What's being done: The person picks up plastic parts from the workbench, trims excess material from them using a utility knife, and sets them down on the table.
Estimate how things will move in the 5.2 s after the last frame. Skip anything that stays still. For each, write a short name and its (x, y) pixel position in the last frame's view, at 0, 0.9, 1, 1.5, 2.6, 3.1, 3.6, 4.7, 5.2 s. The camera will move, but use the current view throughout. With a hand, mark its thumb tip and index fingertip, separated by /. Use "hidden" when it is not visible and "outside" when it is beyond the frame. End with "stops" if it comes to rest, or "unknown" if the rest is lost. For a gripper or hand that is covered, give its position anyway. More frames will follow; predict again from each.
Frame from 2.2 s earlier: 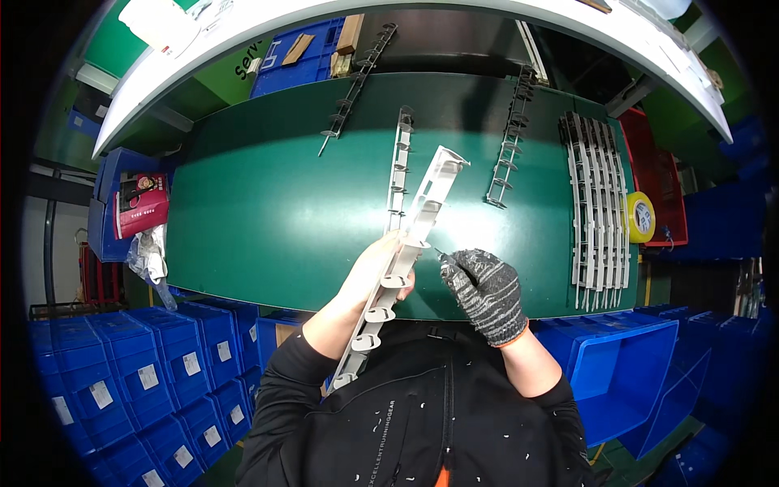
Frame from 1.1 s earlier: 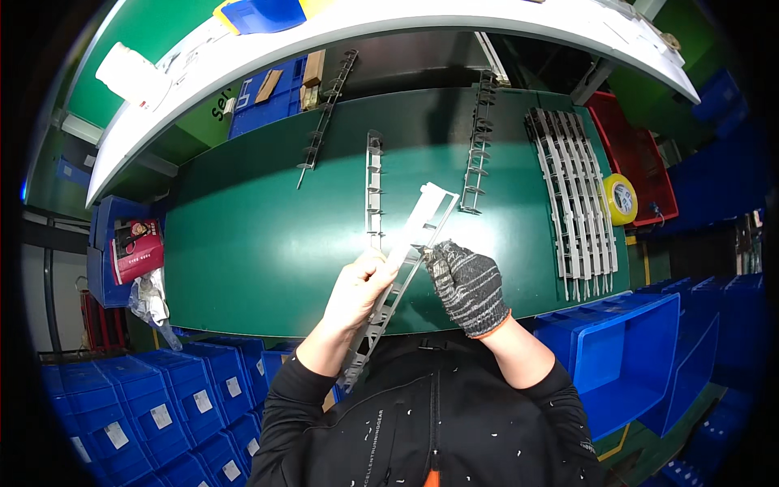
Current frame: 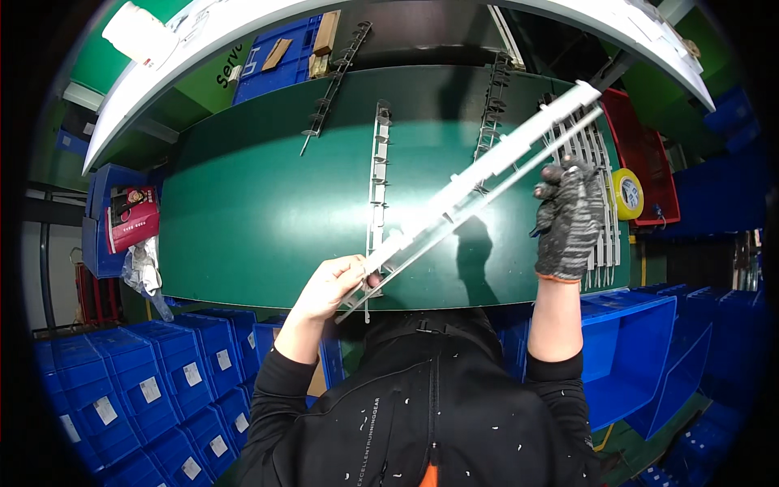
long gray ribbed plastic part: (463, 201) (456, 185) (451, 184) (423, 193) (431, 225) (451, 198) (412, 194) (538, 178) hidden
long gray ribbed plastic part: (377, 195) (377, 195) (377, 195) (377, 195) (409, 225) (414, 198) (406, 193) (534, 170) hidden
small utility knife: (537, 231) (426, 253) (426, 253) (438, 234) (455, 242) (460, 218) hidden hidden hidden
left hand: (364, 271)/(367, 283) (399, 258)/(407, 271) (401, 257)/(408, 270) (423, 274)/(416, 268) (401, 263)/(401, 253) (418, 250)/(414, 238) (411, 213)/(397, 207) (535, 177)/(515, 169) (309, 123)/(292, 106)
right hand: (569, 170)/(562, 160) (436, 274)/(436, 265) (436, 273)/(437, 264) (423, 253)/(444, 228) (445, 262)/(440, 258) (449, 241)/(462, 218) (417, 261)/(430, 235) (534, 259)/(534, 248) (463, 174)/(479, 153)

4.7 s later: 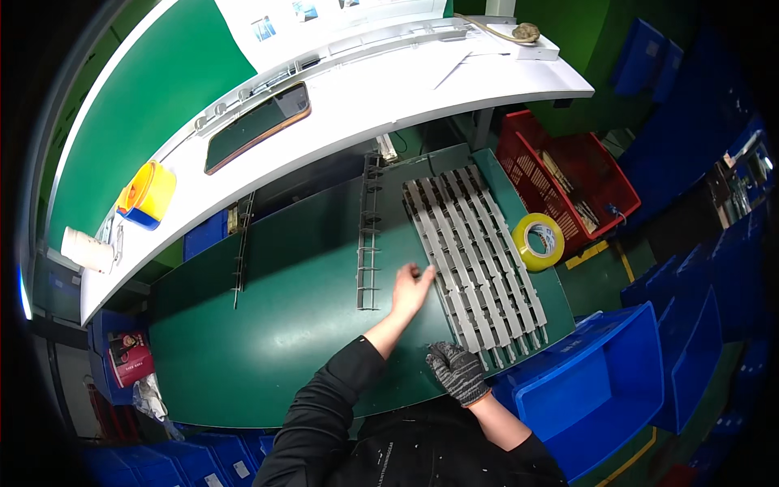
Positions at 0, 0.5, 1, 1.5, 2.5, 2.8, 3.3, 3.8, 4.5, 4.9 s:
long gray ribbed plastic part: (242, 243) (242, 243) (273, 273) (306, 330) (322, 385) (316, 389) (315, 387) (312, 387) (308, 389) (332, 378)
long gray ribbed plastic part: (369, 229) (377, 227) (338, 267) (324, 328) (261, 348) stops
small utility knife: hidden hidden hidden hidden hidden hidden (322, 363) (328, 384) (323, 378) (324, 379)
left hand: (430, 270)/(413, 267) (243, 270)/(226, 258) (301, 341)/(288, 317) (298, 331)/(273, 322) (298, 435)/(298, 423) (302, 400)/(317, 385) (298, 404)/(312, 388) (295, 401)/(312, 385) (290, 399)/(308, 386) (286, 399)/(312, 388)
right hand: (432, 359)/(432, 347) (358, 295)/(368, 270) (335, 347)/(342, 327) (347, 405)/(351, 401) (327, 347)/(328, 351) (313, 354)/(318, 350) (335, 373)/(335, 371) (334, 393)/(335, 387) (335, 387)/(337, 382) (338, 342)/(332, 343)

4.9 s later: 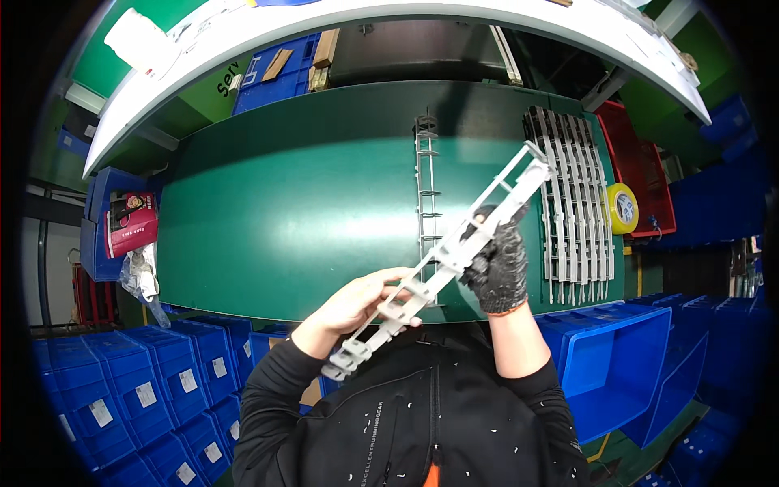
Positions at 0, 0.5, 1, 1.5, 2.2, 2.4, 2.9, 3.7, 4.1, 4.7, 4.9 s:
long gray ribbed plastic part: (441, 265) (447, 264) (448, 264) (423, 245) (458, 220) (483, 210) (438, 191) (466, 220) (423, 228) (381, 214) (374, 211)
small utility knife: (443, 263) (445, 264) (448, 265) (439, 257) (428, 263) (424, 265) (415, 270) (436, 244) (446, 231) hidden hidden
left hand: (386, 281)/(412, 273) (390, 308)/(408, 292) (395, 305)/(413, 293) (408, 299)/(405, 294) (410, 292)/(408, 266) (382, 286)/(388, 279) (389, 271)/(401, 277) (398, 282)/(406, 286) (375, 267)/(398, 268) (349, 254)/(370, 254) (365, 264)/(370, 260)
right hand: (499, 218)/(480, 219) (464, 261)/(457, 259) (450, 273)/(449, 271) (451, 267)/(450, 267) (441, 260)/(440, 246) (466, 246)/(461, 232) (423, 280)/(422, 276) (457, 244)/(450, 247) (446, 247)/(439, 245) (425, 252)/(435, 245) (420, 255)/(435, 237)

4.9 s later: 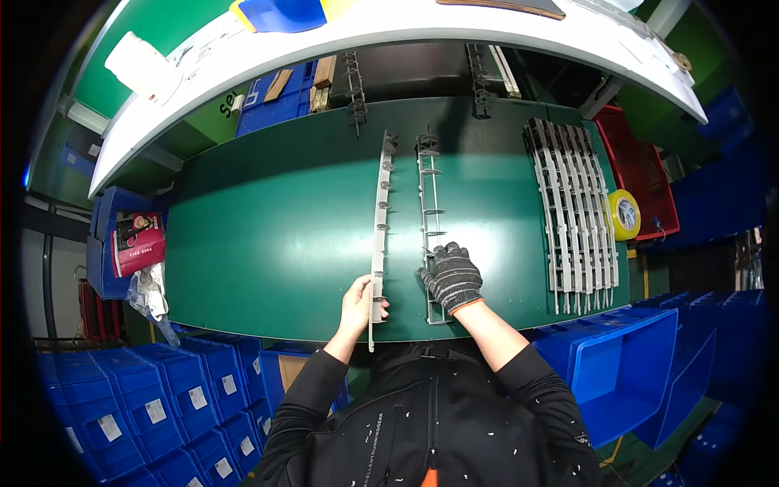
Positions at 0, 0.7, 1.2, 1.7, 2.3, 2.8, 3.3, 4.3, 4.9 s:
long gray ribbed plastic part: (431, 219) (356, 258) (278, 271) (372, 377) (374, 378) (395, 362) (426, 370) (436, 353) (428, 331)
small utility knife: hidden hidden (459, 263) (408, 294) (444, 280) (411, 300) (417, 300) (419, 299) (427, 288)
left hand: (373, 283)/(378, 279) (296, 200)/(302, 190) (241, 219)/(244, 207) (399, 274)/(408, 280) (402, 280)/(409, 288) (405, 276)/(413, 284) (410, 280)/(418, 285) (412, 278)/(418, 284) (409, 274)/(417, 279)
right hand: (426, 272)/(440, 254) (420, 326)/(416, 309) (456, 273)/(445, 285) (417, 312)/(417, 302) (443, 298)/(443, 296) (421, 313)/(415, 300) (426, 313)/(420, 298) (427, 310)/(422, 300) (428, 298)/(426, 303)

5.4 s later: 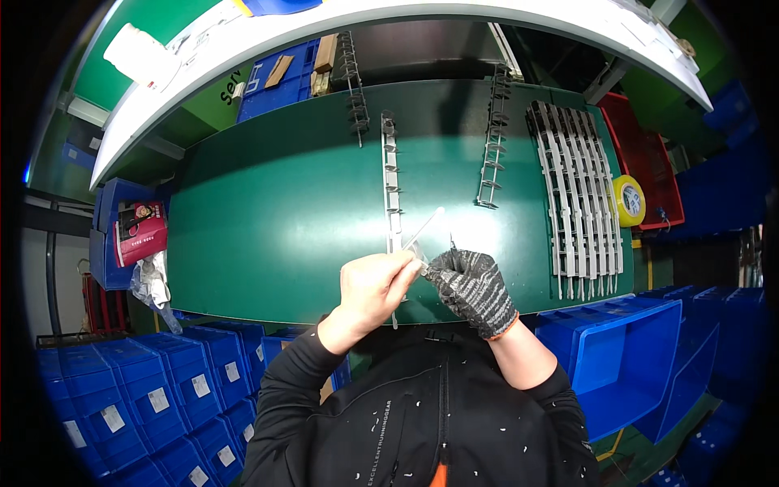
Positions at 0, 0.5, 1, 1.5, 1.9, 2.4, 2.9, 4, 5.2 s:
long gray ribbed plastic part: (405, 262) (246, 248) (426, 261) (390, 270) (389, 269) (385, 264) (387, 265) (410, 250) (445, 195)
small utility knife: (452, 242) (451, 250) (444, 252) (435, 254) (418, 263) (414, 266) (413, 267) (425, 270) (429, 253)
left hand: (415, 264)/(411, 265) (100, 298)/(130, 320) (290, 299)/(308, 296) (389, 241)/(413, 264) (390, 240)/(407, 257) (384, 234)/(406, 250) (388, 235)/(408, 249) (404, 257)/(398, 266) (373, 267)/(378, 289)
right hand: (433, 272)/(432, 277) (433, 266)/(423, 258) (495, 207)/(493, 205) (437, 271)/(444, 259) (431, 273)/(439, 269) (426, 278)/(431, 270) (428, 278)/(431, 271) (431, 290)/(422, 285) (445, 260)/(440, 256)

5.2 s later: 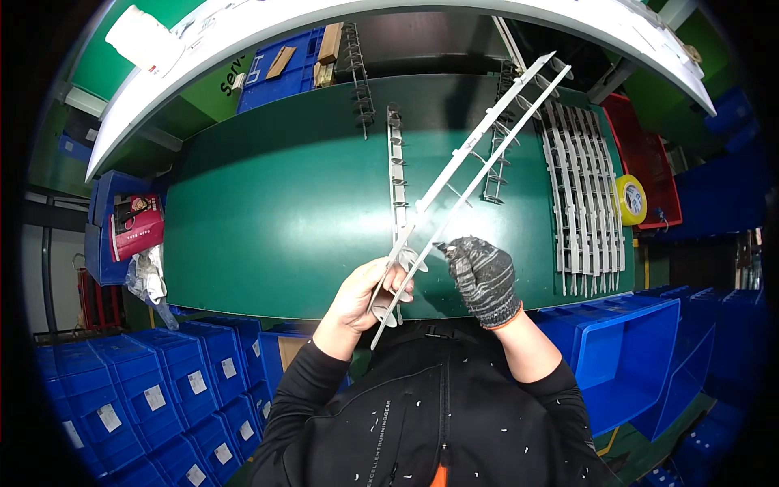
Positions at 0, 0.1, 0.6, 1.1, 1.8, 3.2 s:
long gray ribbed plastic part: (398, 195) (398, 195) (398, 195) (398, 195) (365, 226) (395, 271)
long gray ribbed plastic part: (456, 189) (450, 197) (453, 189) (431, 196) (453, 230) (469, 241)
small utility knife: (439, 247) (422, 275) (429, 255) (449, 227) hidden hidden
left hand: (383, 261)/(387, 284) (382, 257)/(388, 279) (403, 257)/(411, 268) (423, 264)/(416, 261) (369, 275)/(367, 270) (379, 334)/(372, 319)
right hand: (457, 254)/(451, 250) (437, 287)/(437, 279) (437, 271)/(441, 267) (435, 246)/(443, 232) (473, 275)/(475, 264) (498, 283)/(496, 271)

